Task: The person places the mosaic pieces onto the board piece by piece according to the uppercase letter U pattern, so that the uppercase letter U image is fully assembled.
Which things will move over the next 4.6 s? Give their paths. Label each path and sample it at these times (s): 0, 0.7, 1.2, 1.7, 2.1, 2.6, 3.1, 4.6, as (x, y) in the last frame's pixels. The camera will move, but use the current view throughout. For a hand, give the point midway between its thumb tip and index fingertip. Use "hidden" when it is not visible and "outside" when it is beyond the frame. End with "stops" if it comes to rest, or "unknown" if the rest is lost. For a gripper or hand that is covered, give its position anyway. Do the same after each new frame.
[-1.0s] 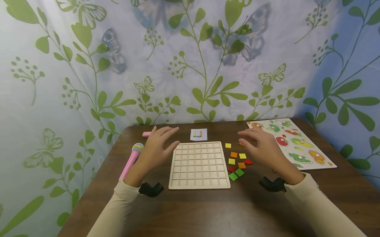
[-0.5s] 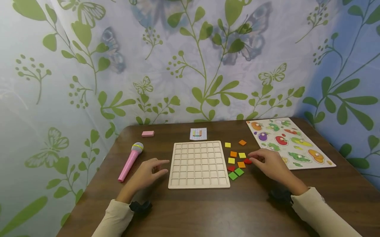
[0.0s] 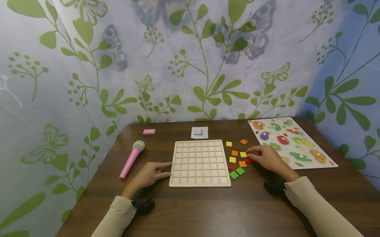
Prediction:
yellow square tile: (243, 154) (243, 154) (243, 154) (243, 155) (243, 154) (238, 152) (224, 150) (186, 149)
right hand: (250, 154) (249, 155) (248, 156) (248, 157) (248, 156) (244, 154) (228, 152) (190, 149)

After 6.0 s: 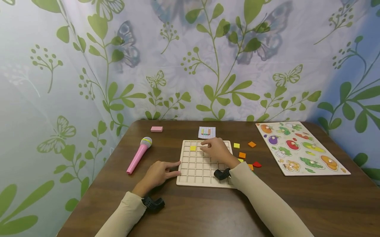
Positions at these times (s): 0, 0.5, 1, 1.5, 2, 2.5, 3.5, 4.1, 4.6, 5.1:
yellow square tile: (236, 145) (236, 145) (236, 145) (236, 145) (237, 145) (236, 145) (225, 143) (211, 148) (201, 152) (194, 154)
right hand: (203, 146) (230, 139) (240, 143) (242, 146) (242, 146) (242, 146) (230, 144) (215, 148) (205, 152) (198, 155)

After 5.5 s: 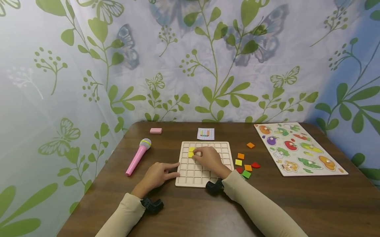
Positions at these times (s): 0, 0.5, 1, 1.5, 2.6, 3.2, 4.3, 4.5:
right hand: (195, 155) (194, 155) (195, 156) (198, 154) (232, 160) (241, 162) stops

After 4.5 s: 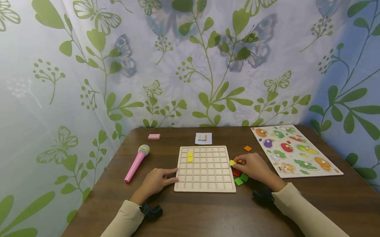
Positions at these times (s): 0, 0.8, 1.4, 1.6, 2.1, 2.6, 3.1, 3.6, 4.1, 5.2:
yellow square tile: (233, 163) (213, 164) (201, 165) (199, 165) (194, 165) (190, 164) stops
right hand: (236, 165) (216, 166) (204, 167) (202, 167) (196, 167) (193, 165) (192, 166) (193, 165) (208, 162) (240, 173)

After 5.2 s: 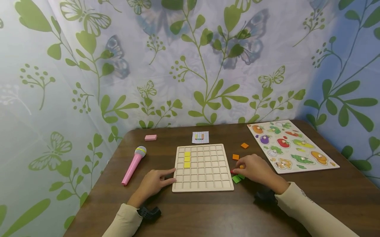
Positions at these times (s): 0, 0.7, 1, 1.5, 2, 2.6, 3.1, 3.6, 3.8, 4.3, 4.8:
red quarter-circle tile: (233, 172) (234, 170) (234, 169) (234, 168) (234, 165) (220, 166) (202, 169) (189, 170) stops
right hand: (237, 171) (237, 172) (237, 170) (236, 172) (237, 167) (221, 170) (205, 173) (192, 173) stops

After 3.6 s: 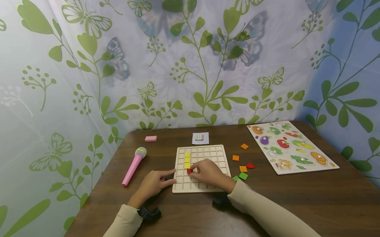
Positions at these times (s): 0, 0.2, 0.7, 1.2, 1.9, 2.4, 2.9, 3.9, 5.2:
right hand: (192, 174) (190, 174) (189, 173) (190, 173) (190, 173) (194, 175) (209, 175) (248, 168) (252, 167)

